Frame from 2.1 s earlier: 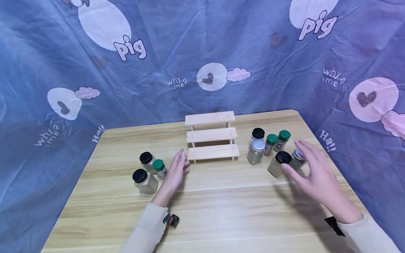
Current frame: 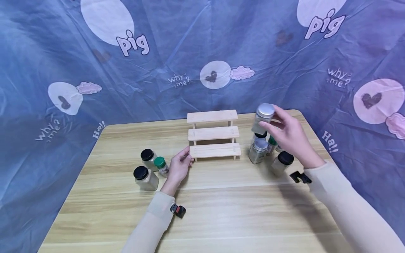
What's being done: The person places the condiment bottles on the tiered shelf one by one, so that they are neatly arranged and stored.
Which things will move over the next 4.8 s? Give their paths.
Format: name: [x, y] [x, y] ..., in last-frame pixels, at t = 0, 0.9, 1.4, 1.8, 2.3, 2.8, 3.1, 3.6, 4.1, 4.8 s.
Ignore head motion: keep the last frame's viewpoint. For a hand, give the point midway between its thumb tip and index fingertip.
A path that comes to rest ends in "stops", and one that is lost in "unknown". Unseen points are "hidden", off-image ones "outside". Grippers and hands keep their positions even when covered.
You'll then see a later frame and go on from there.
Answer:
silver-lidded glass spice jar: [263, 118] [203, 107] [195, 108] stops
black-lidded jar of brown spice: [282, 163] [282, 163] [282, 163] [282, 163] [282, 163] [282, 163] [282, 163] [283, 165] [281, 165] [253, 155]
right hand: [267, 115] [206, 103] [197, 103] [201, 100] [220, 107] [269, 131] [286, 148] [287, 160] [285, 165] [257, 152]

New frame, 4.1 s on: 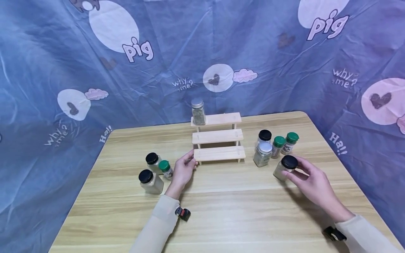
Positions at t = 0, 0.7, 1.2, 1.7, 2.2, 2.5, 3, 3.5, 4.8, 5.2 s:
black-lidded jar of brown spice: [285, 167] [255, 156] [234, 128] [223, 110] [220, 109] stops
green-capped labeled spice bottle: [290, 143] [290, 143] [290, 143] [290, 143] [290, 143] [290, 143] [290, 143] [290, 143] [293, 132] [281, 109]
right hand: [291, 168] [261, 155] [239, 124] [226, 105] [222, 103] [223, 103] [249, 106] [289, 120] [298, 130] [285, 106]

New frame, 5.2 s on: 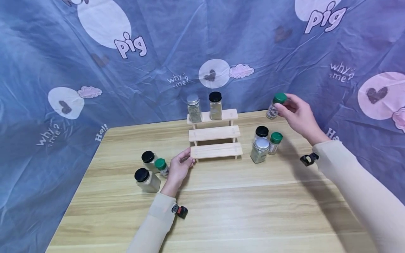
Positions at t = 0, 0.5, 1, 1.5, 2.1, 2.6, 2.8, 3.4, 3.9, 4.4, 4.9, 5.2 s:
green-capped labeled spice bottle: [277, 105] [247, 100] [233, 104] stops
green-capped clear spice bottle: [275, 143] [275, 143] [275, 143] [275, 143] [275, 143] [275, 143] [274, 144] [280, 134] [261, 118] [219, 122] [201, 126] [197, 128]
right hand: [282, 101] [252, 95] [237, 98] [240, 97] [268, 113] [278, 134] [278, 140] [286, 131] [264, 116] [221, 120] [202, 121] [198, 123]

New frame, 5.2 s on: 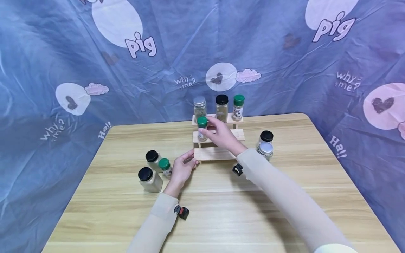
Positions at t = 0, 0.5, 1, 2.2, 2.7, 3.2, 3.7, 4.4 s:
silver-lidded glass spice jar: [265, 151] [265, 151] [265, 151] [263, 154] [263, 154] [259, 154] [247, 142] [224, 130]
right hand: [203, 125] [208, 128] [234, 130] [268, 154] [267, 152] [265, 151] [252, 137] [226, 124]

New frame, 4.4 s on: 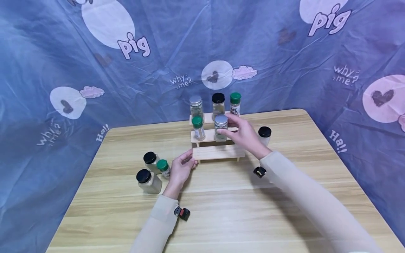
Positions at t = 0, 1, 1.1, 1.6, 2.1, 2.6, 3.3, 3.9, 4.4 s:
black-lidded jar of white powder: [264, 136] [264, 136] [264, 136] [263, 138] [262, 139] [258, 136] [237, 125] stops
right hand: [224, 123] [250, 120] [257, 120] [270, 133] [269, 137] [263, 133] [243, 121] [240, 121] [246, 131]

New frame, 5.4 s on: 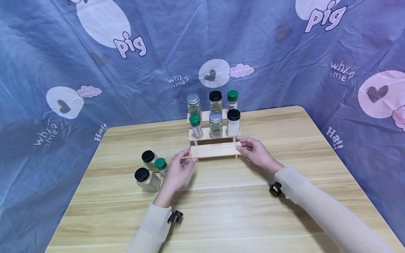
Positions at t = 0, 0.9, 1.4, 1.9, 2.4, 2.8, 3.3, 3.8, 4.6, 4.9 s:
black-lidded jar of beige powder: [147, 180] [147, 180] [148, 180] [148, 180] [166, 179] [189, 168] [217, 150] [230, 142] stops
left hand: [196, 153] [142, 168] [149, 175] [150, 176] [168, 175] [194, 163] [226, 143] [238, 135] stops

